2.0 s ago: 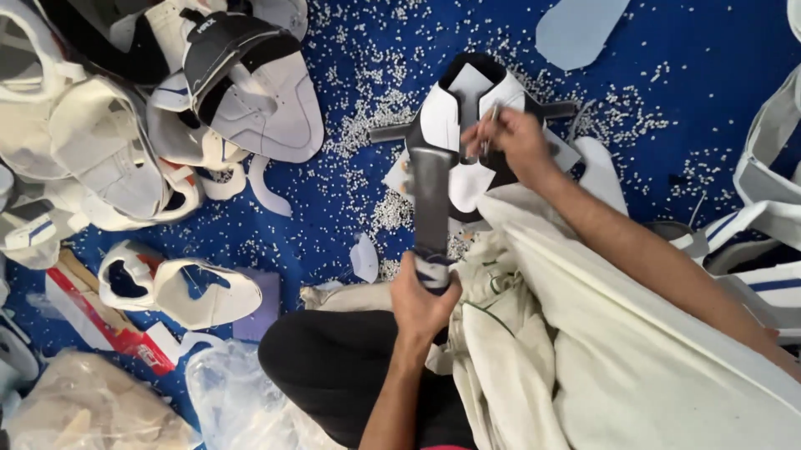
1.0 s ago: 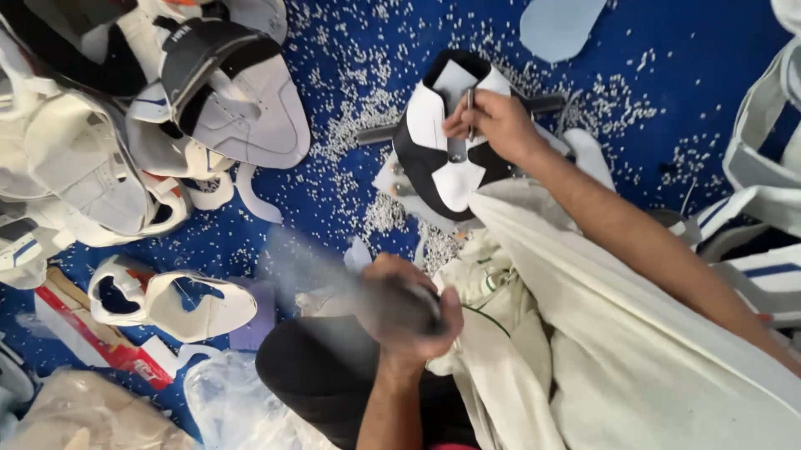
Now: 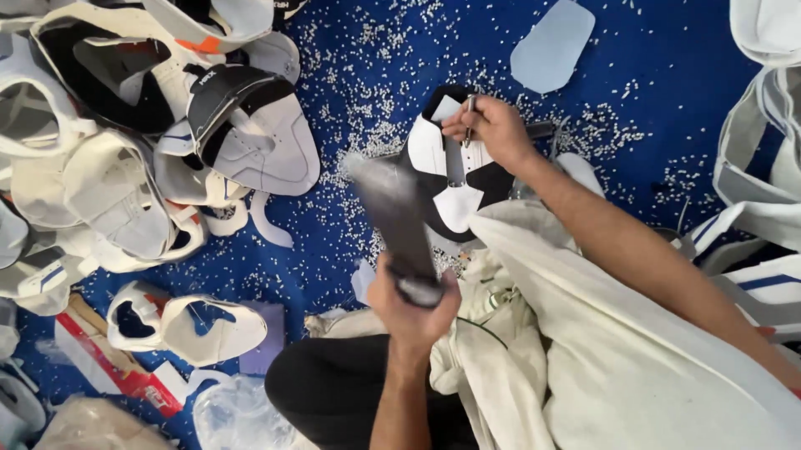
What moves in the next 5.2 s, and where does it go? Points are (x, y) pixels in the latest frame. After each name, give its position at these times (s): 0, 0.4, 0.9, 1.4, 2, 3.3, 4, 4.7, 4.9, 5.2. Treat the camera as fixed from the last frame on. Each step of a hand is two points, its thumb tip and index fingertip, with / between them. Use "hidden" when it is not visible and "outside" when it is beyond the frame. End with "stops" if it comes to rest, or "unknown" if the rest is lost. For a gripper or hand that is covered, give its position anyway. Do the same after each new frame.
flat metal striking bar with wrapped handle: (400, 231) (429, 213) (425, 219) (357, 267) (392, 239) (376, 314) (405, 224) (408, 288) (418, 308) (418, 308)
small metal hole punch: (469, 120) (480, 107) (458, 133) (429, 160) (438, 163) (433, 144) (437, 133) (527, 90) (553, 114) (622, 120)
black and white shoe upper: (456, 162) (456, 162) (456, 162) (456, 162) (456, 162) (456, 162) (456, 162) (456, 162) (456, 162) (464, 126)
left hand: (450, 268)/(418, 268) (452, 262)/(430, 252) (454, 240)/(431, 232) (424, 301)/(395, 304) (438, 278)/(414, 272) (432, 266)/(405, 258) (430, 266)/(407, 251) (413, 329)/(390, 325) (394, 240)/(370, 228) (428, 122)/(402, 116)
right hand: (467, 116)/(462, 122) (477, 102)/(470, 110) (456, 129)/(445, 124) (423, 162)/(422, 163) (430, 171)/(425, 168) (425, 148)/(421, 148) (428, 135)/(420, 129) (546, 68)/(534, 78) (576, 91)/(564, 101) (613, 122)/(610, 117)

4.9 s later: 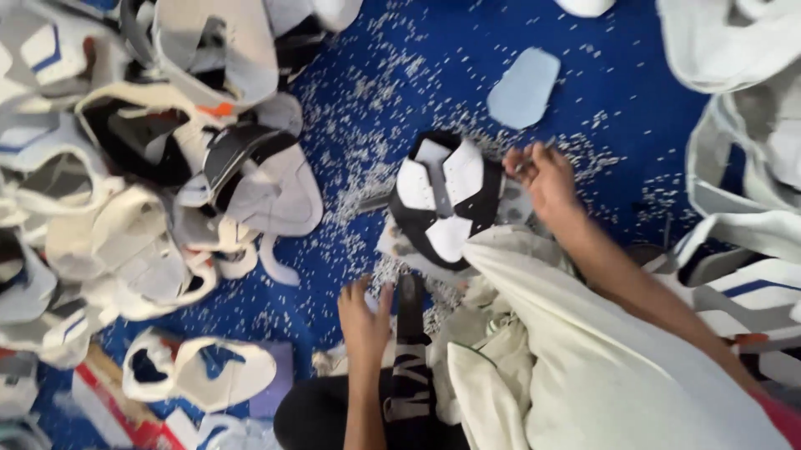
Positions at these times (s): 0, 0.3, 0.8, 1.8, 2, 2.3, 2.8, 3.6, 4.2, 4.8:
flat metal striking bar with wrapped handle: (409, 340) (409, 340) (409, 340) (409, 340) (409, 340) (409, 340) (409, 340) (397, 321) (287, 334) (354, 291)
small metal hole punch: (523, 165) (585, 165) (618, 158) hidden hidden hidden hidden (439, 209) (438, 226) (436, 204)
white and grey shoe upper with blue stripes: (728, 35) (728, 35) (707, 65) (431, 233) (438, 231) (408, 151) (432, 211) (426, 208) stops
left hand: (390, 288)/(368, 278) (412, 181)/(390, 178) (327, 310)/(335, 309) (406, 264)/(410, 232) (405, 268)/(407, 235) (380, 195)/(391, 153) (424, 275)/(440, 247) (430, 369)/(388, 330) (405, 374)/(325, 332) (423, 335)/(399, 333)
right hand: (540, 145)/(530, 154) (578, 167)/(574, 164) (633, 143)/(634, 145) (463, 271)/(446, 223) (485, 247)/(458, 205) (458, 165)/(435, 135) (486, 237)/(460, 222) (434, 215)/(432, 216) (434, 233)/(423, 225) (431, 208)/(428, 211)

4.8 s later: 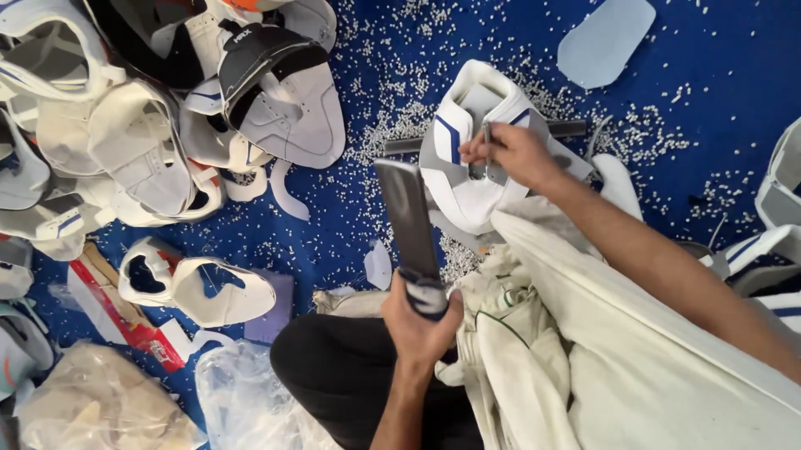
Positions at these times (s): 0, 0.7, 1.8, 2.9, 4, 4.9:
flat metal striking bar with wrapped handle: (411, 235) (442, 213) (419, 231) (475, 181) (423, 229) (332, 311)
small metal hole punch: (487, 143) (493, 126) (492, 107) (495, 116) (465, 153) (458, 132)
left hand: (458, 289)/(430, 282) (475, 272)/(446, 264) (467, 273)/(434, 258) (478, 240)/(452, 221) (452, 275)/(429, 264) (438, 294)/(395, 283)
right hand: (480, 146)/(476, 149) (484, 126)/(479, 132) (485, 107)/(479, 110) (494, 124)/(483, 114) (456, 154)/(452, 152) (452, 129)/(447, 135)

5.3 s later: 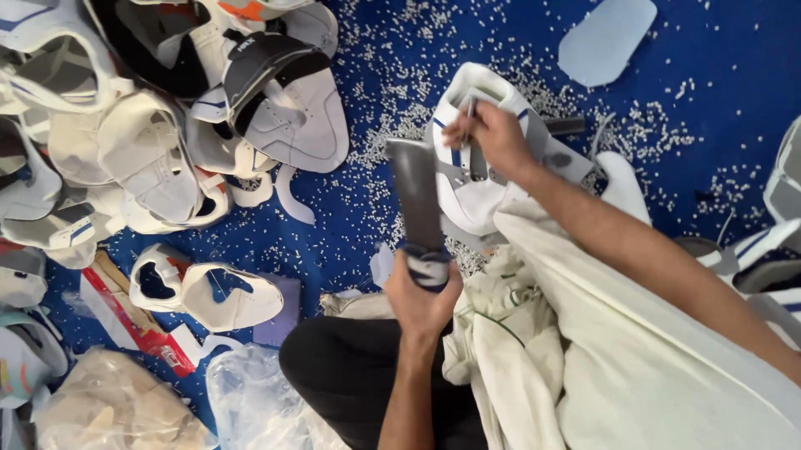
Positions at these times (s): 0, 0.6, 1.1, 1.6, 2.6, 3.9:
flat metal striking bar with wrapped handle: (418, 210) (364, 245) (399, 221) (417, 218) (432, 300) (432, 300)
small metal hole punch: (469, 120) (461, 112) (466, 92) (466, 114) outside hidden
black and white shoe upper: hidden hidden hidden hidden outside (438, 85)
left hand: (456, 265)/(430, 256) (443, 274)/(396, 258) (446, 269)/(418, 260) (446, 270)/(424, 254) (368, 187)/(376, 197) (397, 98)/(390, 61)
right hand: (459, 126)/(450, 126) (455, 106)/(450, 112) (462, 85)/(454, 95) (460, 122)/(453, 121) outside (482, 74)/(459, 19)

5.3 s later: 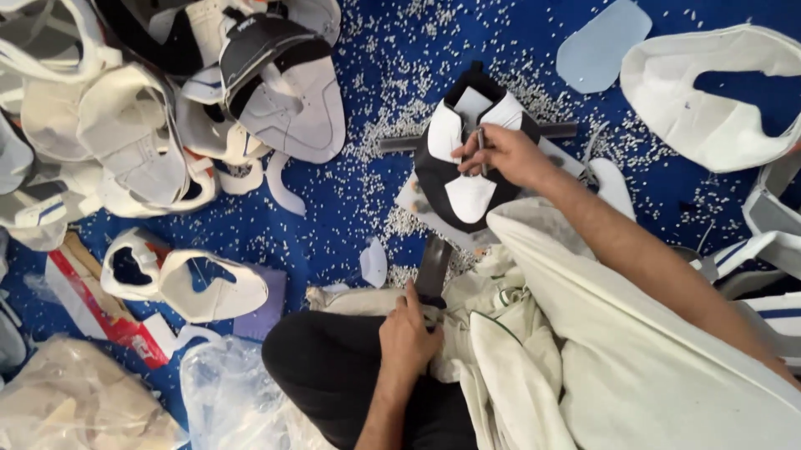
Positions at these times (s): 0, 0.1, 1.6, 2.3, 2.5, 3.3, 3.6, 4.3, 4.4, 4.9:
flat metal striking bar with wrapped handle: (431, 278) (426, 290) (451, 206) (398, 218) (431, 262) (426, 202) (422, 264) (313, 359) (351, 427) (367, 243)
small metal hole punch: (481, 150) (479, 150) hidden (485, 115) (475, 143) (493, 92) (469, 127) (445, 144) (444, 148) (452, 133)
left hand: (439, 328)/(405, 281) (437, 333)/(409, 296) (466, 266)/(442, 254) (453, 264)/(430, 259) (453, 261)/(425, 250) (462, 262)/(434, 245) (464, 257)/(439, 238) (432, 347)/(403, 337) (422, 423)/(360, 385) (437, 291)/(400, 276)
right hand: (475, 153)/(473, 153) (476, 152)/(471, 151) (479, 164)/(464, 153) (478, 116)/(474, 119) (476, 146)/(462, 139) (489, 85)/(481, 91) (462, 129)/(457, 122) (439, 148)/(435, 147) (441, 151)/(435, 151) (446, 129)/(442, 135)

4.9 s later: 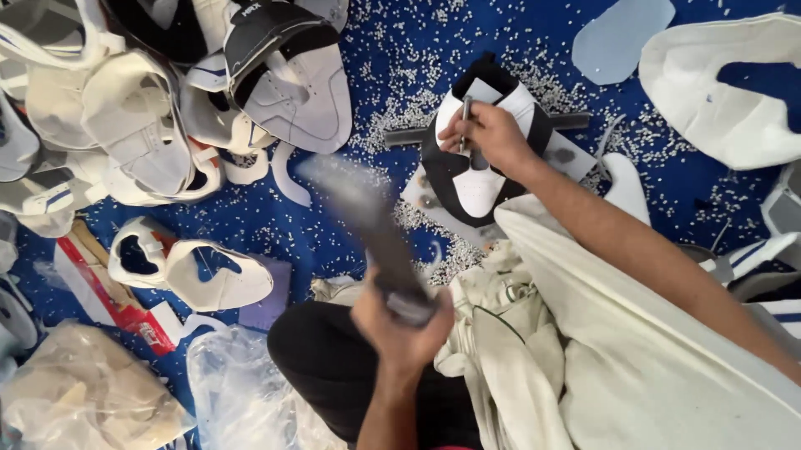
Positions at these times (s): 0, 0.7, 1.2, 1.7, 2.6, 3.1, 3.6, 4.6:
flat metal striking bar with wrapped handle: (376, 238) (375, 352) (373, 320) (352, 369) (411, 265) (424, 304) stops
small metal hole punch: (464, 125) (463, 129) (460, 122) (463, 110) (521, 72) (654, 96) hidden hidden
black and white shoe upper: (483, 144) (483, 144) (483, 144) (483, 144) (483, 144) (509, 122) hidden hidden
white shoe upper with blue stripes and orange heel: (726, 90) (726, 90) (726, 90) (726, 90) (726, 90) (726, 90) (653, 71) (473, 23)
left hand: (446, 288)/(408, 272) (449, 286)/(413, 272) (441, 269)/(412, 260) (447, 288)/(411, 272) (429, 312)/(405, 303) (473, 133)/(440, 123) (394, 226)/(382, 215) (426, 95)/(444, 52)
right hand: (458, 121)/(454, 127) (456, 132)/(455, 137) (455, 124)/(453, 127) (459, 109)/(456, 115) (513, 67)/(500, 77) (621, 104)/(611, 99) unknown

